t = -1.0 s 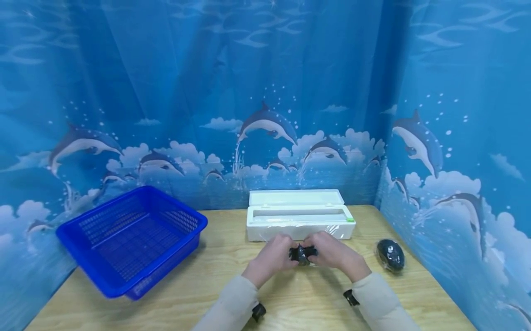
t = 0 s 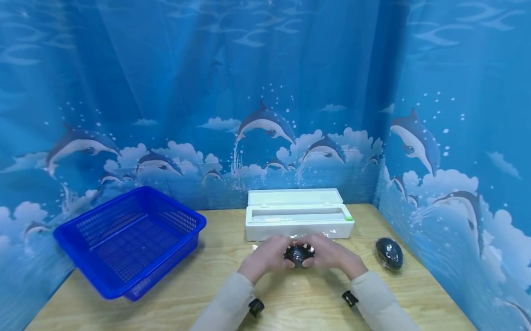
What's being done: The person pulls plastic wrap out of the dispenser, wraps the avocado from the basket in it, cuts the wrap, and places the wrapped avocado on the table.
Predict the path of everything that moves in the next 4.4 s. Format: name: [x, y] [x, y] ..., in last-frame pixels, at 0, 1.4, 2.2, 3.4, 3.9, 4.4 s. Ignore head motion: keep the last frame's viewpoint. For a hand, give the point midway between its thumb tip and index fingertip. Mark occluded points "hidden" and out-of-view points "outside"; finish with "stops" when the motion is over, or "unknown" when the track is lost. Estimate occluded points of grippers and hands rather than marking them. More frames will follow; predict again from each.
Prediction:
dark avocado in plastic wrap: [299, 255] [293, 259] [292, 266] stops

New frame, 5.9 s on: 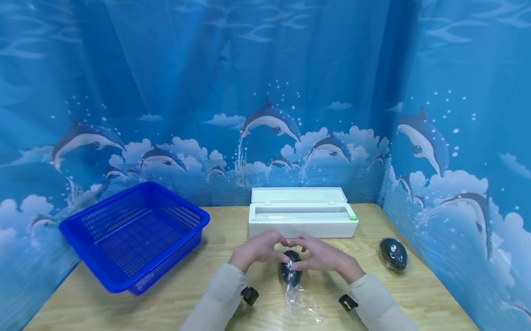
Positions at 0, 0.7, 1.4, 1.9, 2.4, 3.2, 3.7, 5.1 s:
dark avocado in plastic wrap: [290, 268] [291, 272] [291, 273] [290, 272] [289, 264] [288, 248] stops
left hand: [289, 257] [289, 267] [289, 270] [287, 268] [286, 262] [286, 248] [285, 243] [290, 239]
right hand: [288, 257] [291, 271] [292, 275] [287, 269] [288, 264] [287, 248] [286, 243] [295, 229]

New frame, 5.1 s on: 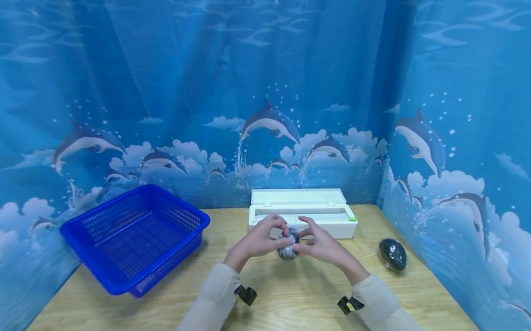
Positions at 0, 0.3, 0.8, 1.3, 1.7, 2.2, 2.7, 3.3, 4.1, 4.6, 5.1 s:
dark avocado in plastic wrap: [288, 245] [288, 247] [288, 265] stops
left hand: [289, 240] [289, 243] [291, 261] [286, 247] [286, 245] [288, 242] [289, 245] [285, 252] [284, 255] stops
right hand: [295, 230] [294, 231] [291, 245] [292, 244] [290, 241] [293, 237] [289, 245] [287, 259] stops

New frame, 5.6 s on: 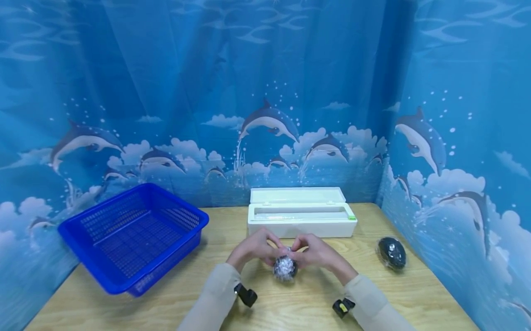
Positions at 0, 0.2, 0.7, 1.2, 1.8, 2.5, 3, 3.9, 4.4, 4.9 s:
dark avocado in plastic wrap: [285, 266] [285, 266] [286, 265] [287, 247] [287, 238] [289, 232] [291, 235] [299, 239] [303, 240] [315, 243]
left hand: [285, 256] [284, 257] [285, 259] [286, 243] [282, 227] [286, 227] [288, 231] [295, 234] [300, 235] [312, 236]
right hand: [290, 255] [289, 253] [286, 254] [287, 246] [291, 241] [294, 226] [295, 228] [301, 231] [305, 232] [315, 234]

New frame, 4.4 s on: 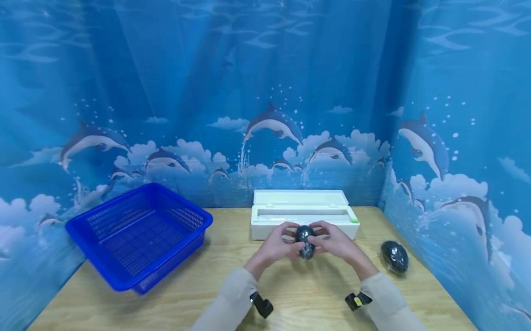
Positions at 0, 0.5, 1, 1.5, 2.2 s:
dark avocado in plastic wrap: [305, 242] [317, 244] [338, 242] [356, 246] hidden
left hand: [303, 236] [314, 238] [335, 237] [352, 241] unknown
right hand: [308, 234] [317, 236] [339, 234] [356, 237] unknown

